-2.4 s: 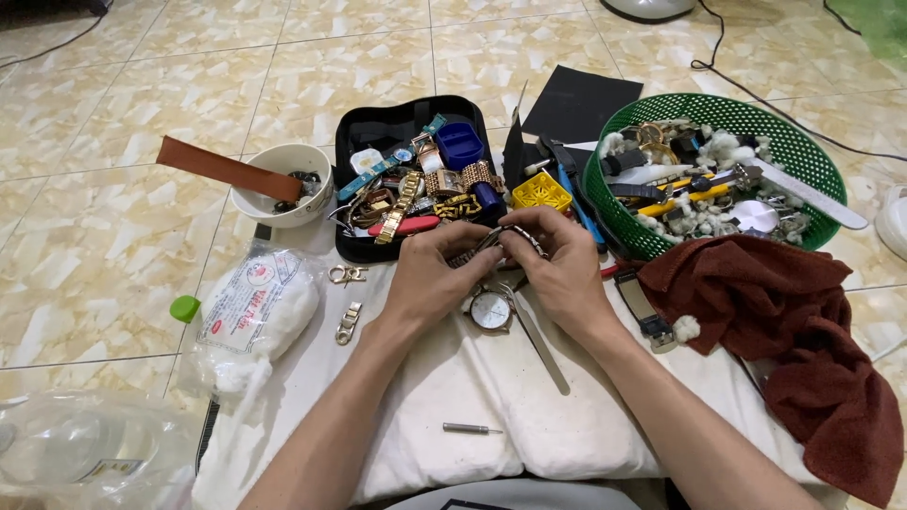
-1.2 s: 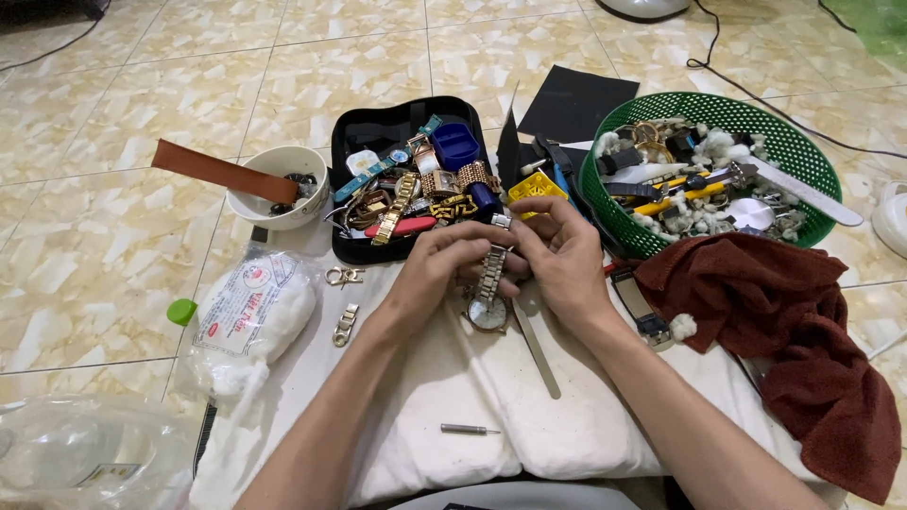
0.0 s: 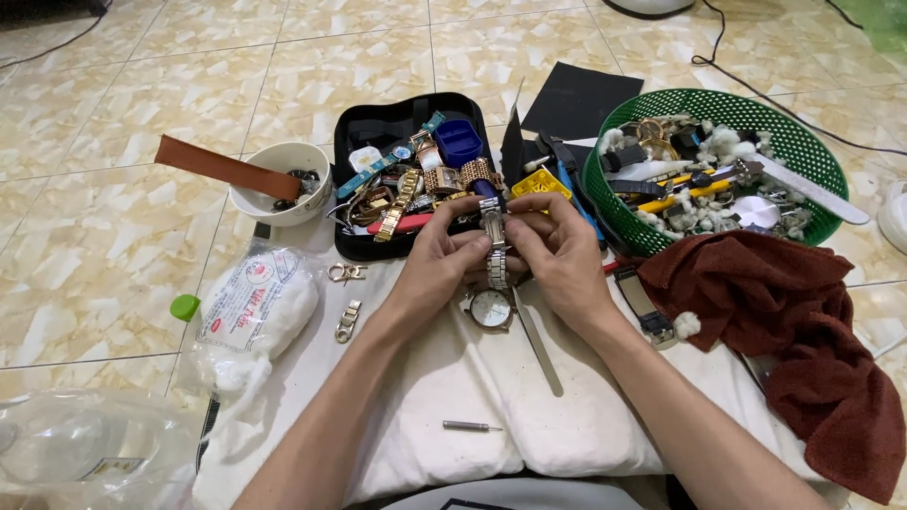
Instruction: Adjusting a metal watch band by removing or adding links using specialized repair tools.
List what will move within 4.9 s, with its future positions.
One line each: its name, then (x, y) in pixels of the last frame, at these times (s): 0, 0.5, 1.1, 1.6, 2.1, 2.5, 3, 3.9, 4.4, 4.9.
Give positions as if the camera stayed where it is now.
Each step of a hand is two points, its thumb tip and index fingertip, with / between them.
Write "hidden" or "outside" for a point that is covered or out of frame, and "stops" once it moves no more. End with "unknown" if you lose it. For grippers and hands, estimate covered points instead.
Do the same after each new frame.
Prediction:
silver metal link watch band: (495, 241) (494, 250) (493, 245) (486, 238) (493, 234) (500, 239) (505, 236) (504, 222) (495, 235) (503, 222)
left hand: (490, 240)/(488, 192) (481, 223)/(497, 201) (486, 230)/(490, 194) (474, 229)/(478, 215) (484, 226)/(502, 219) (493, 237)/(509, 228) (495, 243)/(509, 224) (497, 239)/(508, 234) stops
right hand: (514, 228)/(514, 206) (505, 233)/(498, 217) (506, 238)/(508, 217) (514, 233)/(503, 199) (493, 248)/(493, 206) (509, 216)/(490, 214) (525, 207)/(502, 210) (518, 216)/(515, 198) (504, 238)/(495, 212) (507, 230)/(513, 204)

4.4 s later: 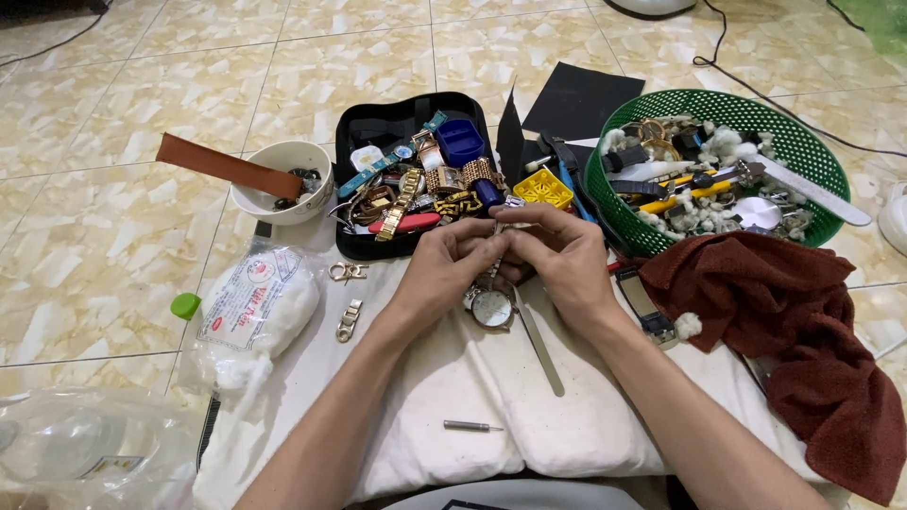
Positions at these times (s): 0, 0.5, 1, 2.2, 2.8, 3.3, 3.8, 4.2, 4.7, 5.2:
silver metal link watch band: (497, 234) (504, 221) (501, 220) (505, 223) (494, 220) (504, 222) (518, 224) (501, 209) (505, 212) (527, 217)
left hand: (507, 241)/(514, 228) (501, 237)/(511, 231) (492, 232)/(506, 230) (495, 230)/(510, 226) (484, 226)/(498, 232) (490, 222)/(511, 236) (505, 240)/(500, 232) (477, 220)/(479, 194) (503, 234)/(489, 201) (524, 262)/(502, 235)
right hand: (506, 237)/(497, 211) (509, 229)/(515, 203) (501, 236)/(506, 203) (501, 235)/(509, 200) (489, 261)/(496, 202) (514, 216)/(502, 222) (564, 198)/(566, 180) (561, 206)/(581, 187) (555, 221)/(571, 183) (563, 208)/(567, 176)

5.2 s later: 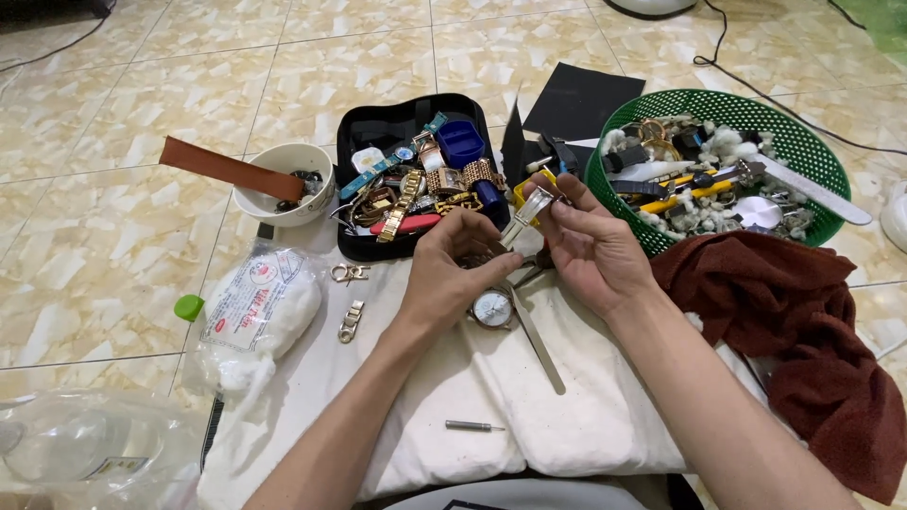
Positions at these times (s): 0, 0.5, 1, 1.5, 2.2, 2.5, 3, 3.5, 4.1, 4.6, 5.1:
silver metal link watch band: (524, 218) (505, 204) (498, 225) (492, 224) (485, 231) (511, 207) (483, 250) (445, 274) (449, 286) (438, 288) (440, 287)
left hand: (522, 263)/(499, 236) (492, 225)/(487, 198) (456, 213)/(467, 184) (453, 210)/(453, 175) (451, 217)/(467, 192) (471, 223)/(481, 207) (547, 289)/(554, 244) (540, 200)/(555, 181) (553, 180)/(580, 164) (516, 185)/(537, 171) (518, 193)/(538, 182)
right hand: (560, 209)/(564, 177) (549, 216)/(549, 185) (519, 245)/(511, 213) (508, 243)/(506, 224) (518, 247)/(508, 223) (539, 217)/(518, 188) (516, 264)/(491, 238) (473, 316)/(479, 295) (458, 325)/(450, 296) (441, 325)/(444, 306) (456, 317)/(461, 308)

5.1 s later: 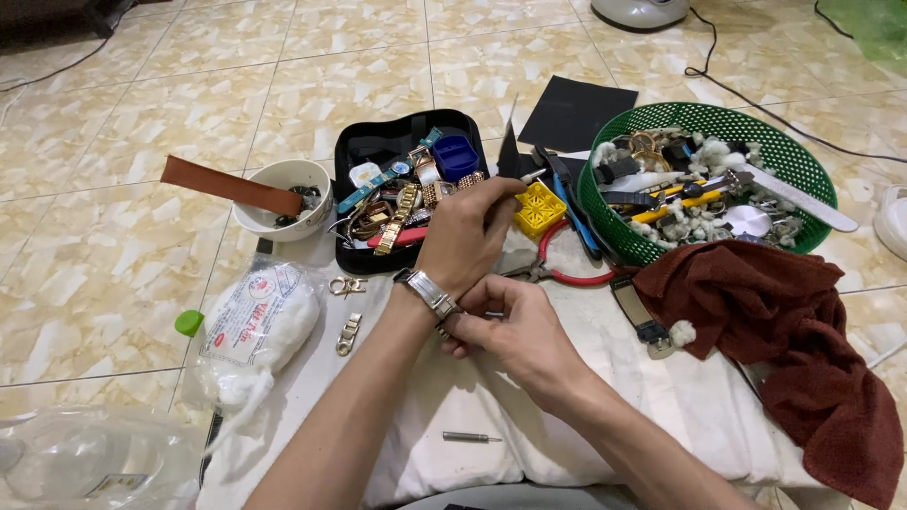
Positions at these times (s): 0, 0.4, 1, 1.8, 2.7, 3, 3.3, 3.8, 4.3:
silver metal link watch band: (431, 295) (422, 296) (421, 281) (415, 298) (405, 302) (409, 312) (410, 313) (392, 305) (385, 294)
left hand: (506, 202)/(526, 191) (518, 223)/(524, 218) (523, 178)/(540, 162) (482, 210)/(498, 199) (519, 243)/(516, 231) (504, 229)/(506, 218) (476, 204)/(482, 196) (438, 178)/(447, 168) (405, 162)/(418, 154)
right hand: (447, 324)/(452, 316) (434, 305)/(438, 297) (435, 324)/(433, 320) (429, 328)/(432, 306) (416, 310)/(417, 312) (415, 296)/(411, 285) (450, 288)/(444, 290) (419, 332)/(422, 307) (412, 327)/(418, 316)

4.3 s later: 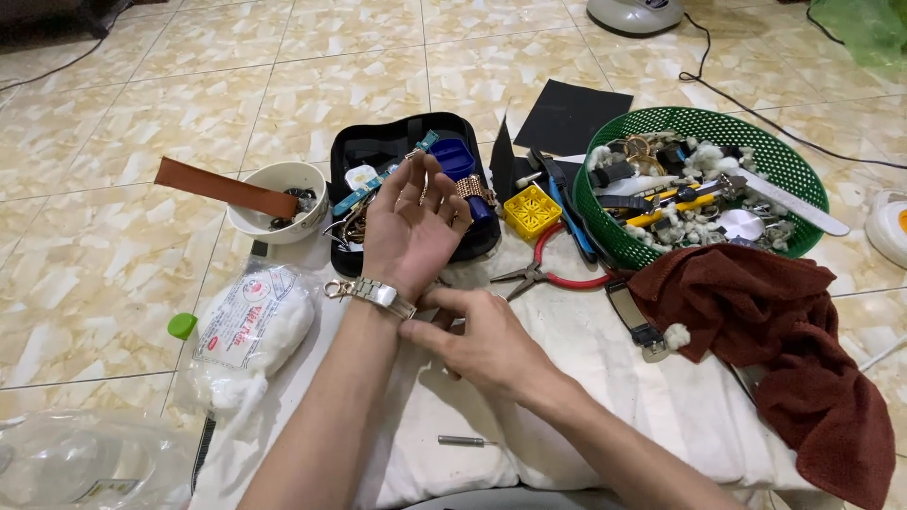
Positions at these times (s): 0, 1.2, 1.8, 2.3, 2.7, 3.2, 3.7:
silver metal link watch band: (383, 296) (383, 305) (387, 307) (390, 314) stops
left hand: (403, 163)/(416, 155) (460, 187)/(471, 183) (473, 195)/(481, 190) (479, 200)/(483, 195) (483, 205)/(488, 198) stops
right hand: (409, 329)/(416, 318) (425, 342)/(386, 319) (408, 335)/(394, 321) (413, 343)/(407, 316) (414, 346)/(408, 312) (427, 344)/(406, 337) (423, 342)/(396, 329)

